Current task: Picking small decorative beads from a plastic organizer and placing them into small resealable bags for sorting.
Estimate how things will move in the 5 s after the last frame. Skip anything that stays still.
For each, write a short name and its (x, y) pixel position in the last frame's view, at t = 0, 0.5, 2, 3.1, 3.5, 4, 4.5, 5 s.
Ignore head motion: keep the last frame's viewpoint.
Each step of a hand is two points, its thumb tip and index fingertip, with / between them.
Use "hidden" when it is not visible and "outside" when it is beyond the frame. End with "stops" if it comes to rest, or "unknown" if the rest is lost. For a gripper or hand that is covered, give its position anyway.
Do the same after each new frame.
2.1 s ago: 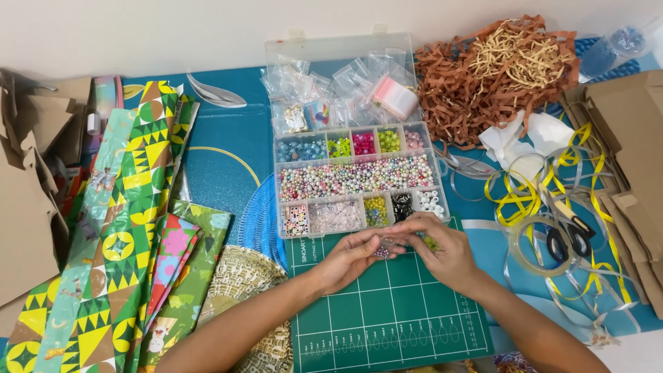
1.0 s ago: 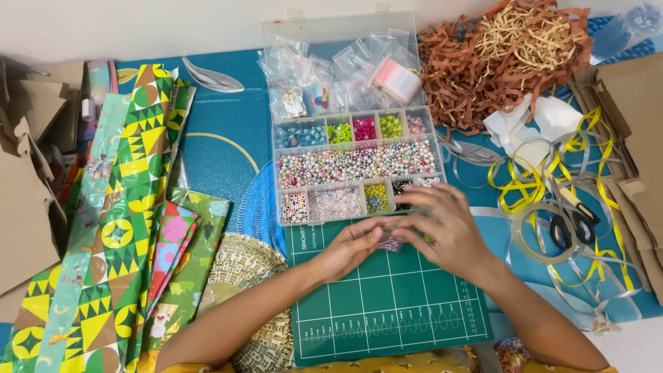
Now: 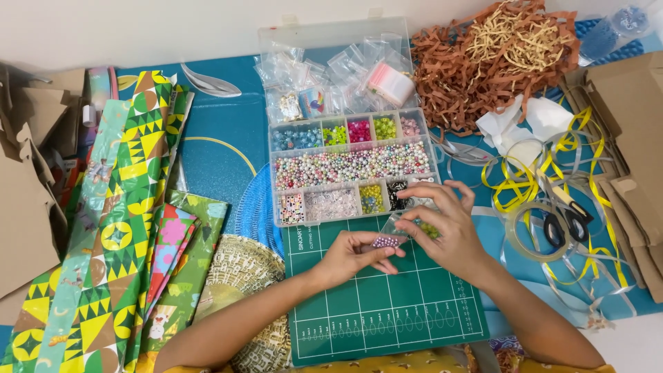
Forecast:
small clear bag of purple beads: (390, 237) (377, 246) (382, 242) stops
left hand: (392, 252)/(402, 238) (379, 232)/(398, 231) (377, 228)/(399, 223) stops
right hand: (397, 222)/(403, 226) (384, 241)/(387, 239) (384, 155)/(385, 150) (345, 166)/(343, 160) (372, 158)/(373, 151) (360, 172)/(355, 172) (362, 174)/(356, 172) (359, 166)/(357, 165)

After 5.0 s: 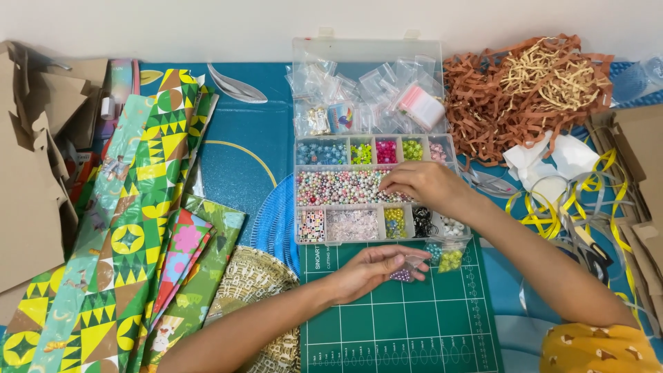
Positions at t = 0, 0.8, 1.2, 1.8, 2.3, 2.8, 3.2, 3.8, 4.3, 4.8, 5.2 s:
right hand: (387, 191)/(384, 189) (422, 245)/(418, 238) (417, 252)/(413, 247) (428, 215)/(418, 209) (405, 188)/(401, 186) (399, 185)/(400, 184) (401, 181)/(400, 181) (392, 178)/(393, 180) (395, 183)/(397, 184) (425, 247)/(413, 242) (426, 251)/(416, 235)

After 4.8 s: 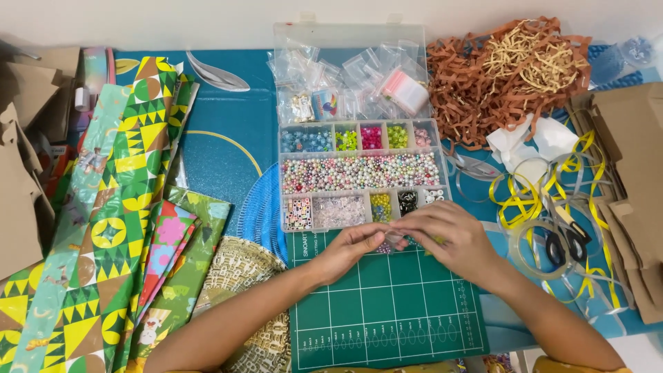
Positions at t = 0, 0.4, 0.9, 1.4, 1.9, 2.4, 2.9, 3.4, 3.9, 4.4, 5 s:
right hand: (408, 228)/(396, 224) (409, 233)/(399, 217) (348, 186)/(338, 183) (317, 176)/(313, 177) (322, 167)/(314, 169) (321, 168)/(321, 173) (321, 169)/(320, 170) (355, 166)/(349, 164) (410, 226)/(404, 223) (414, 235)/(413, 222) (408, 239)/(405, 229)

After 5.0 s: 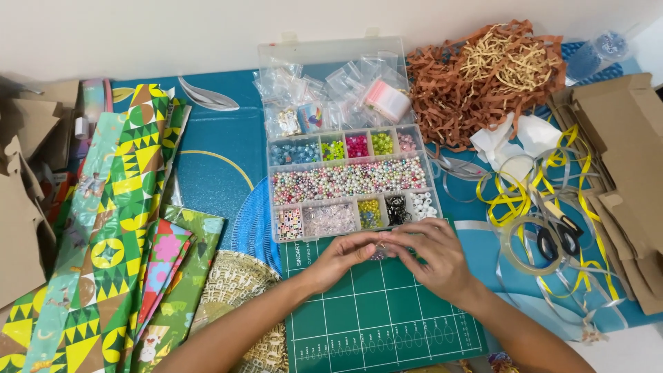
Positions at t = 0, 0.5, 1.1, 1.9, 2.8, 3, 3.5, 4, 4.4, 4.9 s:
right hand: (393, 243)/(387, 233) (404, 186)/(397, 178) (387, 170)/(385, 172) (369, 170)/(365, 171) (391, 175)/(370, 171) (391, 172)/(372, 168) (392, 177)/(368, 172) (392, 169)/(374, 166) (396, 174)/(379, 173) (389, 172)/(374, 173)

